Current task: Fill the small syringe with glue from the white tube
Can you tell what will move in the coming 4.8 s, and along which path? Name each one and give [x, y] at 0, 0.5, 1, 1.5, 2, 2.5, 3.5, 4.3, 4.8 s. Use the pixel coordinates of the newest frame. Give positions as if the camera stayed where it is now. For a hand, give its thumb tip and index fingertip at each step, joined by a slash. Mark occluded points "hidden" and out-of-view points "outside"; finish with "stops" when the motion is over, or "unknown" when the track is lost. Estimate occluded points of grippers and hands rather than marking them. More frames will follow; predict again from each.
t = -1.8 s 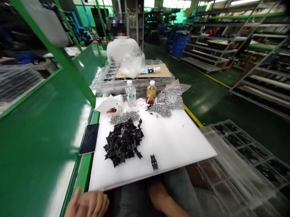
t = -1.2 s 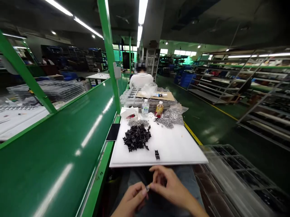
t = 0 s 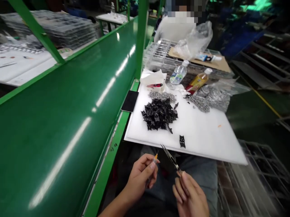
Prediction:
small clear syringe: [151, 167] [149, 167] [161, 181] [162, 184] [167, 187] outside [144, 184] outside [149, 193]
orange dispensing needle tip: [156, 157] [153, 159] [165, 178] hidden hidden hidden [170, 164] [181, 180] [176, 199]
black tweezers: [172, 160] [170, 168] [167, 179] [168, 182] [176, 187] outside [176, 162] [182, 176] [173, 191]
left hand: [153, 163]/[156, 165] [150, 163]/[155, 169] [169, 183]/[170, 187] [167, 188]/[167, 191] [173, 196]/[171, 194] outside [144, 183]/[145, 201] outside [179, 209]/[167, 179]

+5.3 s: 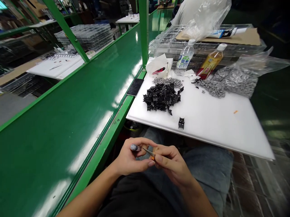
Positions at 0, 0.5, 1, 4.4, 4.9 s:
small clear syringe: [135, 148] [132, 148] [110, 152] hidden hidden
orange dispensing needle tip: [153, 156] [151, 156] [129, 153] hidden hidden
black tweezers: [151, 153] [152, 155] [208, 115] stops
crumpled white tissue: [190, 75] [190, 75] [190, 75] hidden [192, 57]
left hand: [157, 164]/[156, 149] [153, 162]/[153, 148] [130, 157]/[131, 145] unknown
right hand: [154, 157]/[152, 166] [157, 159]/[152, 166] [208, 116]/[209, 116] [184, 71]/[188, 69] [197, 51]/[201, 53]

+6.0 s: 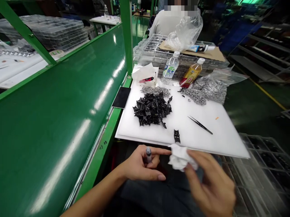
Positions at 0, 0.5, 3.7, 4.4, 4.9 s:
small clear syringe: [149, 155] [148, 158] hidden [178, 132] [186, 124]
crumpled white tissue: [182, 158] [182, 153] [181, 106] stops
white glue tube: [198, 48] [198, 48] [208, 32] [213, 103] [220, 202]
white tube cap: [211, 48] [211, 48] [230, 18] [239, 96] [252, 210]
left hand: [166, 186]/[166, 168] [168, 195]/[175, 163] unknown
right hand: [184, 162]/[183, 151] [190, 157]/[185, 152] outside/[230, 20] unknown

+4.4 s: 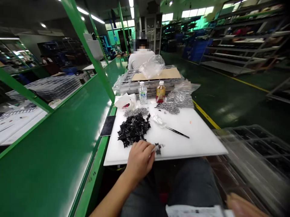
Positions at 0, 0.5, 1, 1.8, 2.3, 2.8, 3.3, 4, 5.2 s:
small clear syringe: [156, 148] [165, 137] [165, 137] [165, 137] [165, 137] [167, 134] [156, 157] [158, 160] [178, 216]
white glue tube: [171, 115] [204, 211] outside [138, 208] [137, 190] [137, 186] [140, 184] [142, 185] [118, 182]
white tube cap: [183, 112] [217, 208] [199, 191] [175, 169] [194, 137] [196, 138] stops
left hand: [154, 152]/[156, 149] [194, 216]/[191, 175] outside [151, 215]/[151, 204] [155, 196]/[148, 186] [155, 194]/[147, 188] [156, 195]/[147, 190] [155, 191]/[149, 192] [141, 175]/[133, 181]

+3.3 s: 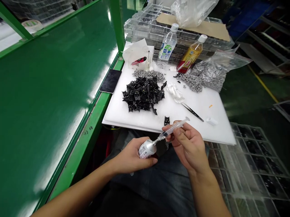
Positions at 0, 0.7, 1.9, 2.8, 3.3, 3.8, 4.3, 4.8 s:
small clear syringe: [171, 130] [173, 133] [181, 187] [165, 212] [120, 211] [122, 157] [120, 160] [121, 161]
white glue tube: [145, 151] [146, 152] [125, 138] [129, 129] [126, 131] outside hidden hidden
left hand: [159, 163]/[148, 155] [155, 158]/[149, 158] [147, 142]/[136, 146] [142, 145]/[137, 138] [88, 139]/[112, 107] unknown
right hand: [174, 128]/[172, 127] [165, 135]/[170, 132] outside/[165, 155] [191, 148]/[157, 143] unknown

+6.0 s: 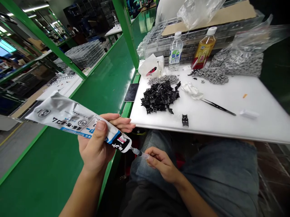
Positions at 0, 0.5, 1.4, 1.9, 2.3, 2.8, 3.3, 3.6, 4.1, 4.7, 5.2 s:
small clear syringe: [142, 155] [142, 155] [141, 152] [139, 153] [139, 150] [138, 159] [138, 157] [140, 156] [143, 157] [154, 150] hidden
white glue tube: [79, 122] [70, 127] [77, 124] [82, 125] [68, 129] [60, 136] [58, 137] [62, 138] [68, 140] [101, 146] [138, 162]
left hand: [104, 120]/[119, 115] [90, 121]/[109, 119] [82, 114]/[94, 116] [84, 117]/[93, 115] [74, 117]/[87, 118] [63, 122]/[80, 125] [60, 126]/[78, 126] [69, 125]/[84, 127] [77, 126]/[92, 129] [107, 137]/[123, 133] [150, 182]/[147, 151]
right hand: [148, 158]/[145, 159] [151, 158]/[144, 159] [155, 159]/[150, 155] [156, 163]/[148, 154] [153, 161]/[149, 154] [152, 161]/[146, 170] [155, 164]/[144, 166] [151, 161]/[148, 167] [153, 161]/[153, 168] [148, 166]/[149, 148] [162, 170]/[159, 158]

